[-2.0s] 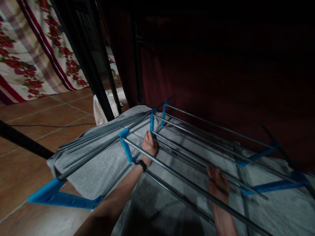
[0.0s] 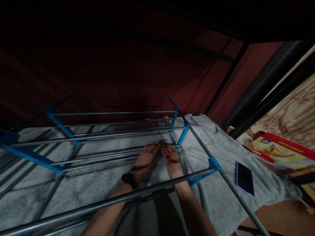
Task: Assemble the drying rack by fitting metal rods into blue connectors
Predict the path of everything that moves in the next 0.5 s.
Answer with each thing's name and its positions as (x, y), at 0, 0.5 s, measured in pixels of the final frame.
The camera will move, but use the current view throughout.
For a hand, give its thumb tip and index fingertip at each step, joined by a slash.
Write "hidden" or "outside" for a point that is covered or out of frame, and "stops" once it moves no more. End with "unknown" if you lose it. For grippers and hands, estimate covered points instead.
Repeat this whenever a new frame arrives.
left hand: (153, 154)/(160, 146) (164, 151)/(168, 146)
right hand: (169, 145)/(169, 149) (178, 150)/(180, 146)

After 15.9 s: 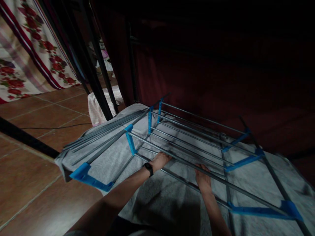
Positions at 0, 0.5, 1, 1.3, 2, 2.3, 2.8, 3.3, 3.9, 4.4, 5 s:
thin silver metal rod: (181, 163) (180, 162) (181, 159) (181, 150) (184, 146) (185, 145) (186, 146) (188, 144) (191, 141) (191, 138) (189, 138)
right hand: (197, 169)/(196, 168) (198, 171)/(196, 168) (198, 178)/(200, 174) (192, 167)/(192, 163) (194, 158)/(189, 156) (195, 156)/(192, 150) (196, 155)/(193, 149) (198, 153)/(195, 147) (200, 148)/(196, 143) (201, 144)/(197, 140) (200, 146)/(196, 140)

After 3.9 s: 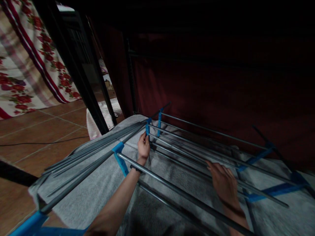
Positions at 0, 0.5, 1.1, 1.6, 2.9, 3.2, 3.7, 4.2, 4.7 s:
thin silver metal rod: (198, 159) (199, 156) (196, 156) (197, 154) (185, 148) (184, 147) stops
left hand: (148, 136)/(149, 131) (148, 136)/(149, 131) (155, 149)/(155, 139) (180, 167)/(191, 159) (271, 189)/(268, 187) (272, 189)/(270, 184) (271, 189)/(268, 188) stops
right hand: (211, 170)/(205, 162) (212, 165)/(206, 157) (211, 167)/(205, 159) (224, 171)/(216, 158) unknown

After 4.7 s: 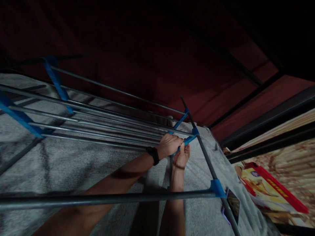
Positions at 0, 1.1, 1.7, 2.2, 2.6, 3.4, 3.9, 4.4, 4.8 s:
thin silver metal rod: (107, 125) (108, 126) (110, 126) (109, 126) (109, 126) (112, 131) (119, 133) (114, 143) (115, 138)
left hand: (182, 145)/(181, 145) (180, 144)/(180, 144) (172, 142)/(173, 142) (173, 142)/(174, 142) (174, 142)/(174, 142) (174, 143)/(172, 143) (171, 144)/(171, 143) (70, 142)/(79, 135) (21, 120)/(11, 104)
right hand: (183, 144)/(184, 140) (181, 148)/(184, 140) (177, 149)/(187, 143) stops

